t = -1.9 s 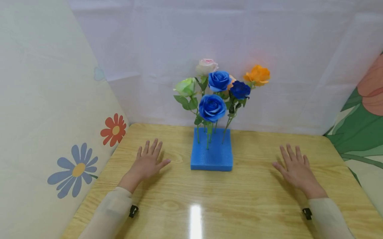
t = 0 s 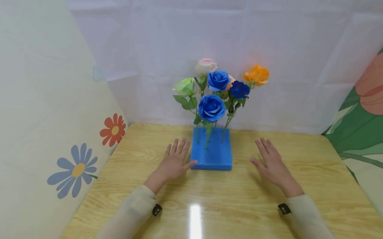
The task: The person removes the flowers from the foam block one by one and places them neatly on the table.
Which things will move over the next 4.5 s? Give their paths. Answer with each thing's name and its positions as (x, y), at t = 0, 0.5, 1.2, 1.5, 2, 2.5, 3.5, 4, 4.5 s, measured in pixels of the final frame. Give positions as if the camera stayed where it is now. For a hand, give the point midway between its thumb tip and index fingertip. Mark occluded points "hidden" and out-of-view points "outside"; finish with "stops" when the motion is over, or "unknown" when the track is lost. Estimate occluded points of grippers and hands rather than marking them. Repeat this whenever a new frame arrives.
blue artificial rose: (211, 109) (211, 109) (211, 109) (211, 109) (211, 109) (211, 109) (213, 112) (223, 109) (241, 91)
right hand: (240, 148) (232, 145) (219, 142) (215, 139) (205, 135) (198, 134) (195, 136) (197, 132) (212, 135)

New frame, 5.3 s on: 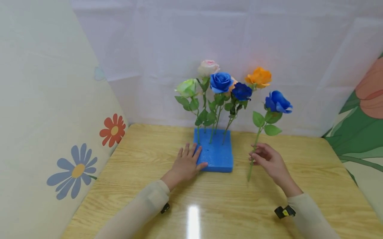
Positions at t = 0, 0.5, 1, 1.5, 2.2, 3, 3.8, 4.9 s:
blue artificial rose: (278, 103) (272, 105) (266, 110) (256, 118) (244, 125) (241, 130) (240, 132) (237, 129)
right hand: (238, 150) (239, 153) (238, 155) (236, 157) (231, 159) (228, 161) (227, 162) (230, 141)

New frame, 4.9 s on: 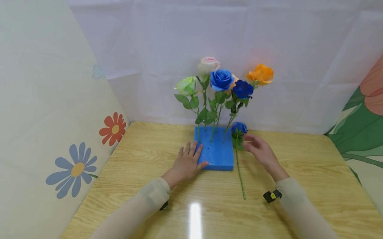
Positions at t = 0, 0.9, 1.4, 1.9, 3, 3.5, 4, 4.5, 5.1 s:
dark blue artificial rose: (243, 90) (243, 90) (243, 90) (243, 90) (244, 91) (249, 87) (258, 87) (263, 92) (269, 97)
right hand: (230, 139) (224, 131) (221, 128) (217, 127) (214, 126) (217, 124) (224, 127) (231, 133) (238, 142)

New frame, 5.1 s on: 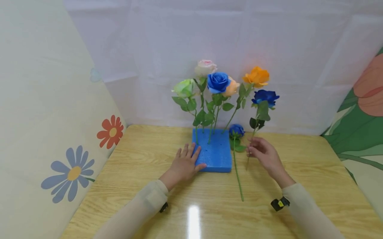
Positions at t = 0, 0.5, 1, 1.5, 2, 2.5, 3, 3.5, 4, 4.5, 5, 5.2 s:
dark blue artificial rose: (265, 98) (270, 105) (263, 110) (256, 121) (251, 129) (251, 130) stops
right hand: (236, 143) (243, 152) (244, 157) (244, 164) (241, 168) (240, 166) (240, 164) (240, 164) (241, 164) (242, 155) (237, 145) (233, 143)

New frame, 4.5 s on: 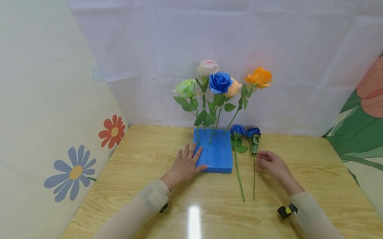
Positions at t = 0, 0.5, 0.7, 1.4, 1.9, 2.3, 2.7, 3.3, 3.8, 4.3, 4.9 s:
right hand: (243, 155) (239, 146) (234, 143) (224, 138) (217, 135) (213, 133) (208, 132) (202, 131) (200, 131) stops

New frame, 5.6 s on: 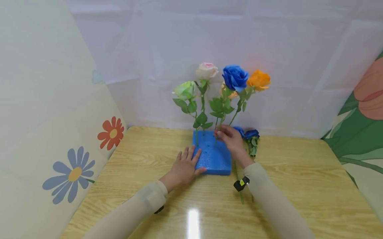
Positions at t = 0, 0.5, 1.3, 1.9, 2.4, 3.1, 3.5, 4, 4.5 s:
blue artificial rose: (235, 78) (240, 81) (260, 86) (278, 89) (292, 91) (285, 111) (278, 123) (274, 129) (270, 132)
right hand: (204, 129) (210, 133) (225, 141) (239, 145) (251, 149) (259, 160) (260, 167) (259, 172) (257, 173)

